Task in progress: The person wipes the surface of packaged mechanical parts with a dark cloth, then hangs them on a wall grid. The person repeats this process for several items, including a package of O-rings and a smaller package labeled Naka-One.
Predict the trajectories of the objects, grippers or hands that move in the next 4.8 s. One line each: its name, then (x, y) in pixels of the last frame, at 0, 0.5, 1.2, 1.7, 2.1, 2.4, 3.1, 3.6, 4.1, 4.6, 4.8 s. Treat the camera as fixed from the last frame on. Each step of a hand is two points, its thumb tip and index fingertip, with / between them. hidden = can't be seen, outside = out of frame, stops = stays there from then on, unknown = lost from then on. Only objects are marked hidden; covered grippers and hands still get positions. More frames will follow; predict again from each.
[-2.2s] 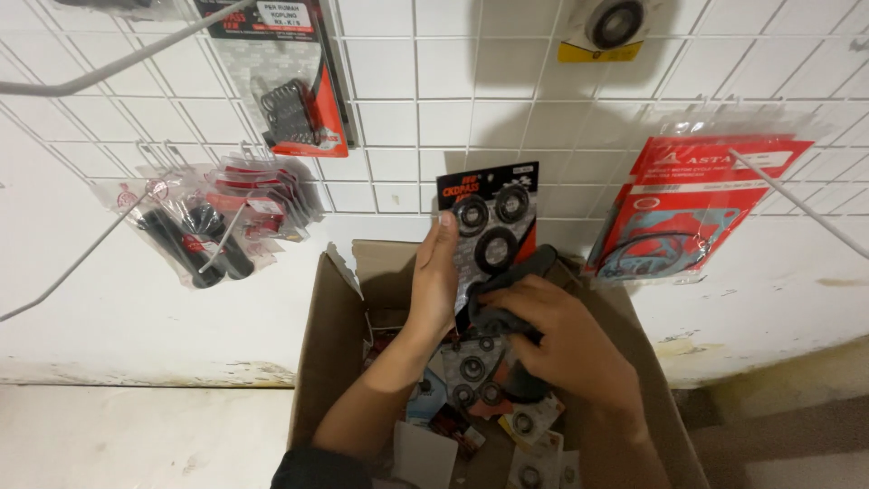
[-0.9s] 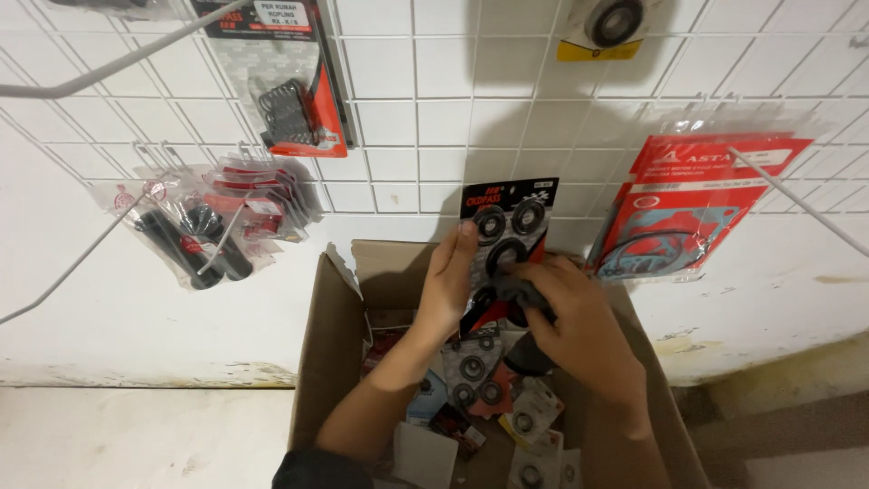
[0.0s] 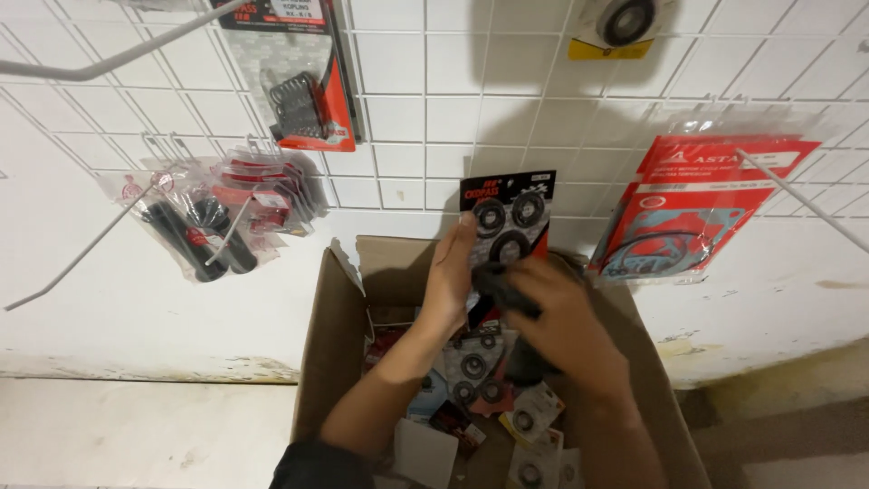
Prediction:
black and orange O-ring package: (506, 244) (509, 245) (527, 266) (525, 282) (472, 225) (463, 220) (755, 190) hidden hidden hidden hidden
dark cloth: (511, 302) (527, 303) (580, 274) (545, 270) (539, 330) (510, 441) stops
left hand: (476, 212)/(471, 215) (473, 221)/(466, 223) (497, 248)/(509, 265) (525, 258)/(536, 270) (449, 198)/(466, 187) (409, 185)/(429, 171) unknown
right hand: (507, 317)/(505, 281) (524, 280)/(526, 261) (588, 250)/(603, 235) (541, 264)/(545, 247) (521, 313)/(510, 280) (493, 325)/(484, 299) unknown

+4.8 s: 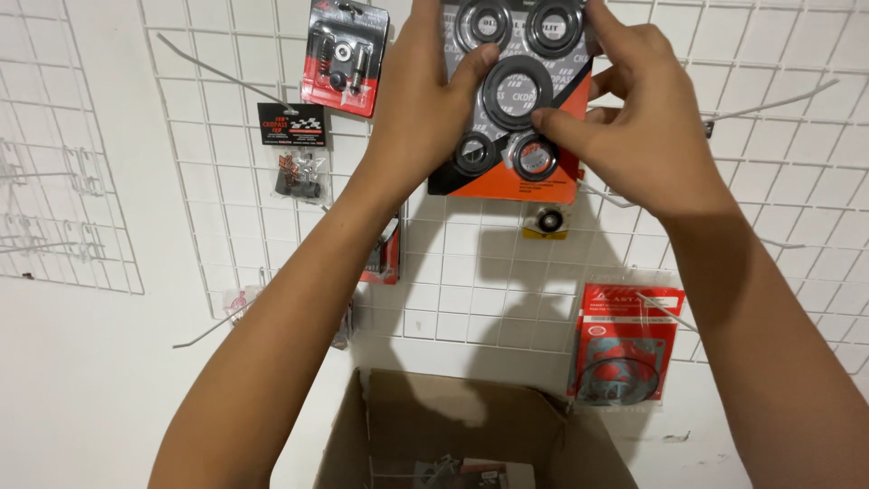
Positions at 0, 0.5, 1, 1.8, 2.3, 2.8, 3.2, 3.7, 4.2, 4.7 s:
black and orange O-ring package: (517, 84) (497, 120) (496, 125) (471, 231) stops
dark cloth: (471, 423) (471, 423) (471, 423) (471, 423) (471, 423) outside (530, 467) (505, 436) (465, 326) (458, 289)
small Naka-One bearing package: outside outside outside outside outside outside outside outside outside (470, 338)
left hand: (484, 55)/outside (472, 102)/(433, 23) (436, 130)/(441, 59) (462, 173)/(417, 134) (526, 419)/(520, 426) outside outside outside outside (489, 353)/(489, 366)
right hand: (548, 126)/outside (521, 146)/(553, 62) (506, 153)/(540, 79) (504, 224)/(506, 188) outside/(507, 485) outside outside outside (532, 477)/(534, 428) (513, 394)/(559, 360)

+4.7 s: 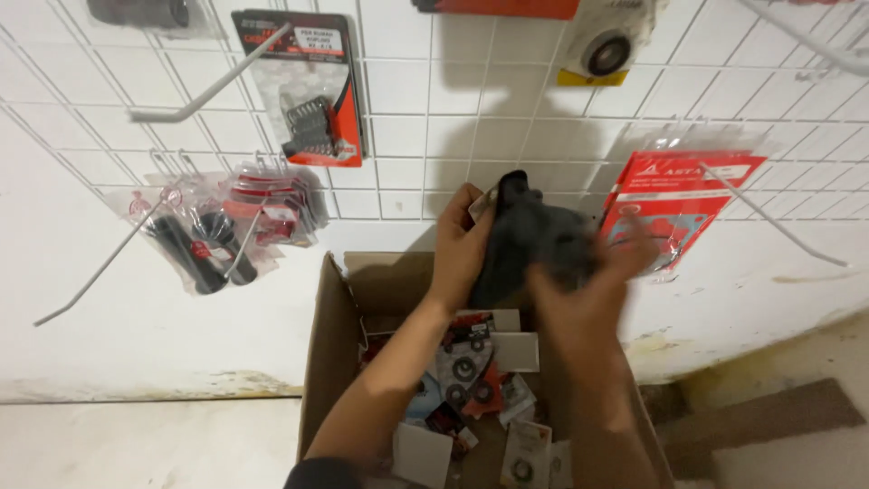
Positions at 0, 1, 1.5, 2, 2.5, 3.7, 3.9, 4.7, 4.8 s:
dark cloth: (532, 242) hidden (537, 214) hidden (534, 144) hidden (538, 135) (545, 143) (539, 100)
small Naka-One bearing package: (482, 206) (485, 221) (487, 229) (501, 202) (494, 239) (495, 234) (495, 233) (506, 234) (500, 247)
left hand: (493, 197)/(493, 215) (466, 192)/(490, 220) (454, 182)/(482, 231) (459, 204)/(488, 212) (458, 210)/(471, 222) (485, 209)/(509, 215) (472, 212)/(482, 217) (491, 205)/(499, 211) (502, 206)/(508, 218)
right hand: (529, 259)/(600, 216) (466, 299)/(481, 251) (553, 259)/(575, 233) (498, 275)/(491, 254) (533, 261)/(532, 237) (505, 263)/(499, 253) (534, 241)/(533, 234) (536, 259)/(533, 241) (518, 263)/(509, 250)

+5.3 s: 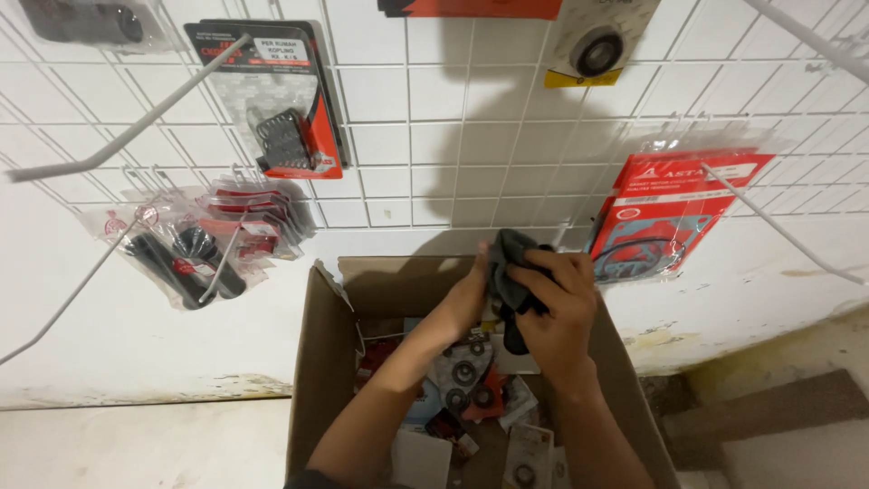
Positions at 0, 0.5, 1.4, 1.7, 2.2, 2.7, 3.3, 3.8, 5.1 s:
dark cloth: (515, 283) (513, 291) (512, 303) (518, 306) (533, 333) (507, 329) (490, 373) (506, 370) (511, 356)
small Naka-One bearing package: (492, 310) (497, 287) (497, 292) (496, 299) (484, 277) (458, 262) (452, 260) (457, 255) (462, 261)
left hand: (480, 228)/(488, 253) (500, 227)/(498, 248) (483, 249)/(526, 275) (500, 254)/(536, 258) (461, 216)/(480, 222) (398, 227)/(466, 214) (436, 281)/(452, 216) (437, 266)/(464, 205) (421, 235)/(479, 217)
right hand: (517, 276)/(505, 271) (531, 299)/(506, 292) (518, 301)/(500, 296) (519, 297)/(508, 291) (527, 301)/(522, 289) (505, 305)/(503, 291) (498, 336)/(490, 305) (498, 338)/(488, 311) (504, 335)/(489, 295)

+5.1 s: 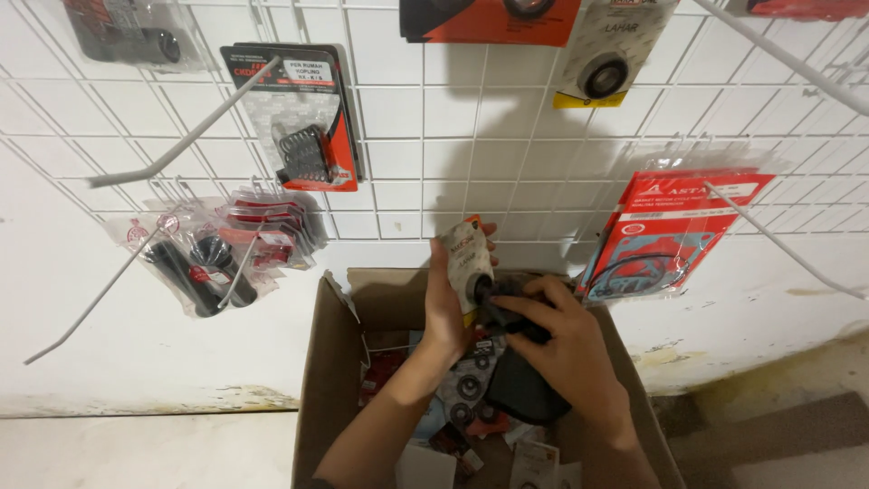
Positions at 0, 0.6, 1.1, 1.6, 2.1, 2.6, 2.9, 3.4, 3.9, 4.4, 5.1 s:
dark cloth: (519, 364) (520, 365) (521, 365) (530, 372) (525, 368) (527, 367) (532, 371) (523, 340) (513, 338) (547, 331) (544, 333)
small Naka-One bearing package: (471, 269) (477, 272) (485, 275) (484, 274) (491, 278) (492, 280) (490, 281) (509, 279) (514, 282) (522, 297) (518, 300)
left hand: (432, 243)/(489, 226) (442, 247)/(494, 229) (450, 253)/(505, 235) (444, 248)/(508, 237) (453, 251)/(516, 247) (453, 251)/(519, 247) (448, 248)/(514, 245) (478, 266)/(524, 254) (484, 264)/(540, 279) (497, 273)/(519, 266) (496, 279)/(508, 263)
right hand: (511, 343)/(498, 303) (516, 345)/(500, 308) (514, 345)/(503, 304) (522, 347)/(509, 310) (515, 354)/(501, 316) (523, 346)/(514, 306) (520, 350)/(509, 312) (530, 333)/(524, 278) (512, 342)/(504, 301) (562, 308)/(569, 270) (555, 308)/(562, 272)

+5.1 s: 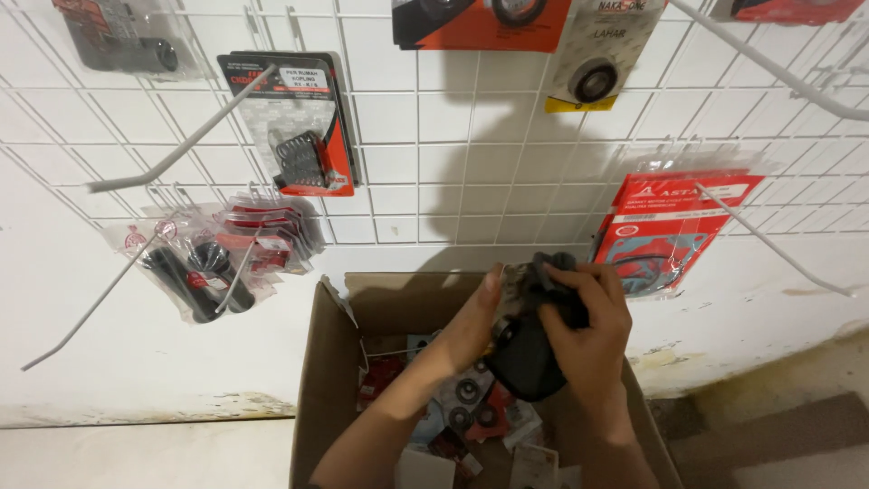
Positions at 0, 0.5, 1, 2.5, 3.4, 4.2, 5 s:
dark cloth: (538, 333) (556, 313) (518, 319) (509, 301) (525, 312) (515, 339) (491, 297)
small Naka-One bearing package: (512, 302) (503, 297) (499, 283) (493, 294) (497, 282) (491, 270) (478, 216)
left hand: (490, 280)/(503, 265) (500, 262)/(500, 257) (512, 268)/(499, 233) (488, 241)/(539, 230) (463, 232)/(526, 228) (462, 232)/(511, 224) (433, 181)/(497, 160)
right hand: (548, 309)/(554, 273) (557, 293)/(567, 255) (498, 311)/(521, 268) (521, 308)/(511, 260) (535, 297)/(521, 260) (529, 331)/(488, 316) (500, 279)/(470, 241)

